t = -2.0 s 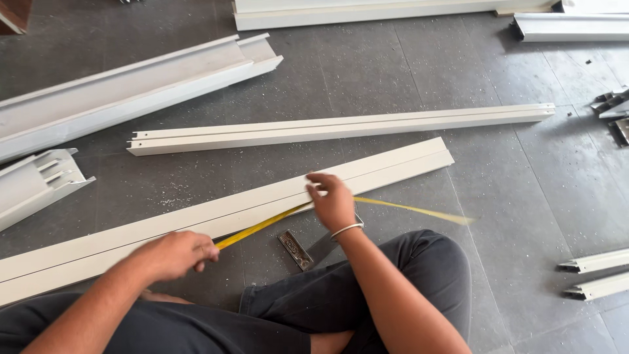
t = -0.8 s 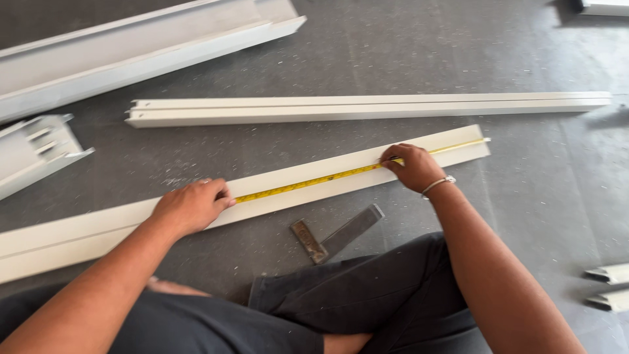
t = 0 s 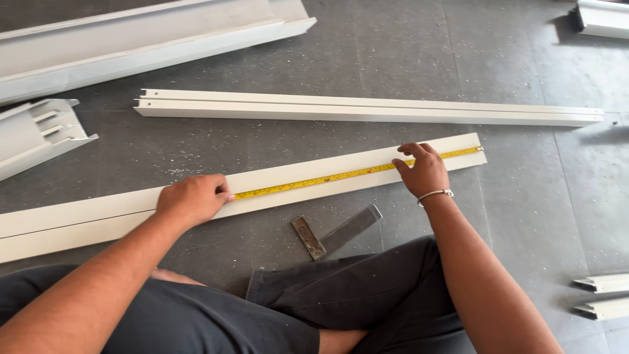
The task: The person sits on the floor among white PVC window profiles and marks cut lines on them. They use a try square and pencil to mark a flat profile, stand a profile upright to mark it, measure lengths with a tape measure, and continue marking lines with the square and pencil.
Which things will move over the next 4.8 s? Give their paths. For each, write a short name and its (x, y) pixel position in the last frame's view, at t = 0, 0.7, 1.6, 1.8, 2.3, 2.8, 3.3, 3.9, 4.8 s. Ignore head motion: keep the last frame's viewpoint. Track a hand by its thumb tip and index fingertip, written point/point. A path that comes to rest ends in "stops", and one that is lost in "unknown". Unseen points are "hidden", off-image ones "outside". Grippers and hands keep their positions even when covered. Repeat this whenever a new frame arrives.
tape measure with yellow blade: (313, 182) (316, 181) (316, 181) (317, 181) (317, 181) (309, 188) (296, 224) (271, 258) (247, 262)
pencil: hidden hidden hidden hidden hidden (407, 162) (320, 203) hidden hidden
left hand: (233, 197)/(224, 197) (238, 195)/(228, 195) (239, 197)/(229, 196) (240, 196)/(230, 199) (240, 195)/(231, 198) (247, 192)/(238, 191) (285, 221)/(275, 215) (278, 255)/(267, 236) (221, 229)/(218, 176)
right hand: (395, 160)/(401, 150) (398, 162)/(417, 142) (394, 162)/(427, 137) (394, 162)/(427, 137) (395, 161)/(425, 136) (402, 159)/(398, 155) (323, 205)/(322, 201) (372, 162)/(358, 154) (477, 150)/(478, 143)

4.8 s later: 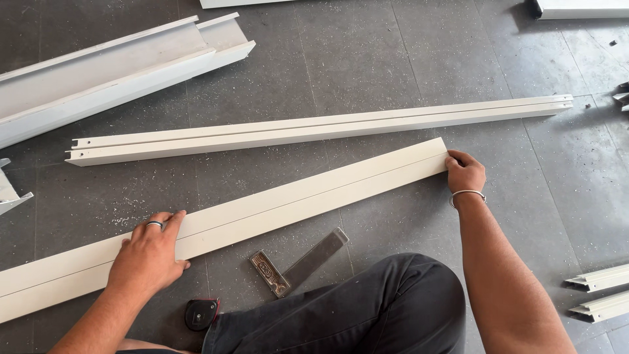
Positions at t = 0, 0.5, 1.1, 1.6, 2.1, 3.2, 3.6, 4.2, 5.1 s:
metal try square: (299, 267) (299, 267) (317, 252) (243, 249) (152, 231) (188, 226) stops
pencil: hidden (469, 160) (294, 236) (272, 224) (224, 208) (245, 187) stops
left hand: (188, 268)/(179, 213) (188, 266)/(181, 211) (194, 248)/(194, 199) (251, 265)/(235, 201) (171, 260)/(178, 245) (211, 272)/(213, 218) (215, 272)/(209, 224) (207, 275)/(212, 224) (207, 276)/(212, 224)
right hand: (448, 153)/(449, 145) (460, 151)/(461, 142) (276, 274)/(296, 250) (263, 263)/(268, 239) (222, 261)/(208, 218) (260, 234)/(243, 193) stops

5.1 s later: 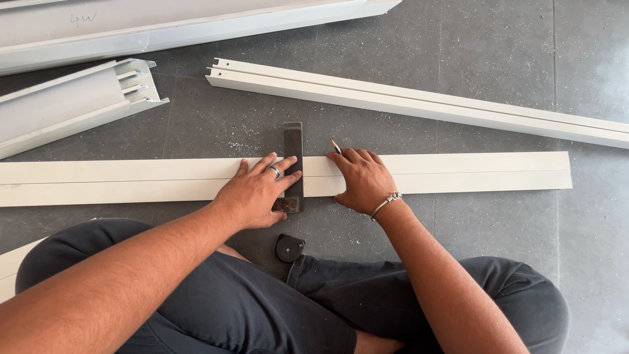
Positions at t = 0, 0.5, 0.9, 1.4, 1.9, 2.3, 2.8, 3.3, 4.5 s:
pencil: (336, 148) (337, 147) (338, 147) (338, 146) (339, 148) (328, 176) (320, 188) (317, 196) (316, 160)

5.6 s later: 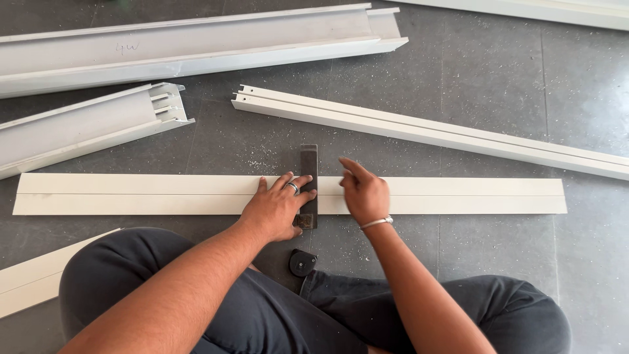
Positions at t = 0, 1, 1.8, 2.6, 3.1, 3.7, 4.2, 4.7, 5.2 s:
tape measure with yellow blade: (302, 263) hidden (329, 228) (341, 205) (334, 205) stops
metal try square: (309, 188) (335, 258) (362, 259) stops
pencil: (346, 174) (349, 195) (340, 200) (387, 187) (379, 189) (385, 194) (381, 195) (382, 194) (375, 193)
left hand: (296, 236)/(312, 193) (307, 262)/(331, 255) (325, 224)/(324, 216) (207, 203)/(203, 205) (262, 214)/(242, 190) (331, 249)/(317, 209) stops
right hand: (346, 172)/(340, 163) (356, 214)/(349, 202) (329, 245)/(333, 209) (396, 208)/(394, 204) (380, 208)/(383, 202) (382, 211)/(388, 206) (381, 212)/(386, 206) (381, 211)/(386, 205) (374, 213)/(376, 203)

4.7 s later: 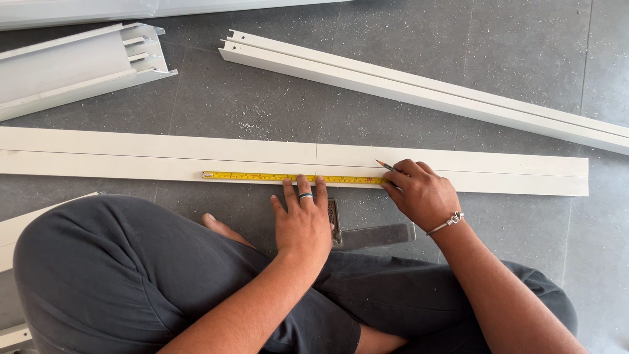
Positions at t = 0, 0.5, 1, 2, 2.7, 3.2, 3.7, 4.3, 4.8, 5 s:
tape measure with yellow blade: (329, 179) (330, 179) (331, 179) (328, 179) (329, 179) (330, 179) (329, 179) (285, 177) stops
pencil: (387, 166) (379, 166) (356, 161) (349, 168) (349, 172) (350, 172) (356, 149) (318, 166) (310, 171) (310, 172)
left hand: (331, 224)/(317, 179) (330, 226)/(317, 179) (318, 223)/(316, 178) (318, 227)/(317, 179) (321, 227)/(318, 178) (321, 228)/(318, 178) (321, 230)/(319, 179) (326, 228)/(319, 176) (331, 230)/(318, 179) (332, 230)/(318, 181)
right hand: (384, 185)/(390, 179) (377, 187)/(380, 176) (354, 185)/(354, 172) (348, 171)/(347, 165) (346, 175)/(346, 170) (346, 175)/(346, 171) (352, 152)/(350, 147) (321, 170)/(318, 163) (314, 173)/(313, 169) (313, 175)/(313, 171)

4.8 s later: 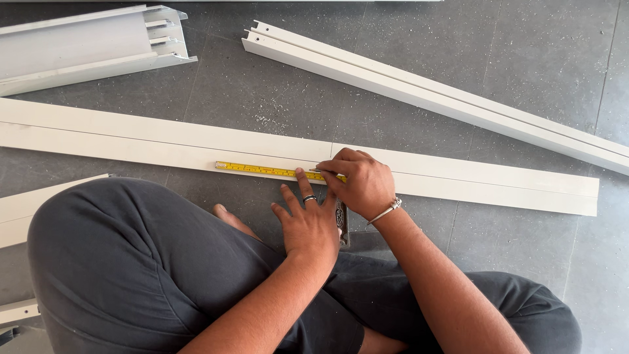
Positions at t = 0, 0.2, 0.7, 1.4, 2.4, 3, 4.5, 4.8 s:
tape measure with yellow blade: (293, 173) (293, 174) (292, 174) (350, 179) (372, 204) (441, 239) hidden hidden
metal try square: (361, 240) (361, 240) (361, 240) (361, 240) (361, 240) (376, 237) (338, 167) (337, 159)
pencil: (320, 170) (320, 171) (320, 171) (390, 134) (381, 187) hidden (407, 142) (406, 142)
left hand: (336, 230)/(327, 179) (337, 231)/(327, 180) (336, 231)/(326, 180) (334, 227)/(330, 177) (326, 202)/(319, 191) (333, 231)/(347, 221) (299, 199)/(321, 184) (307, 203)/(326, 168)
right hand: (324, 172)/(323, 168) (323, 174)/(323, 170) (323, 174)/(323, 170) (393, 137)/(394, 132) (375, 215)/(379, 201) (443, 230)/(443, 221) (394, 193)/(401, 147) (392, 195)/(400, 148)

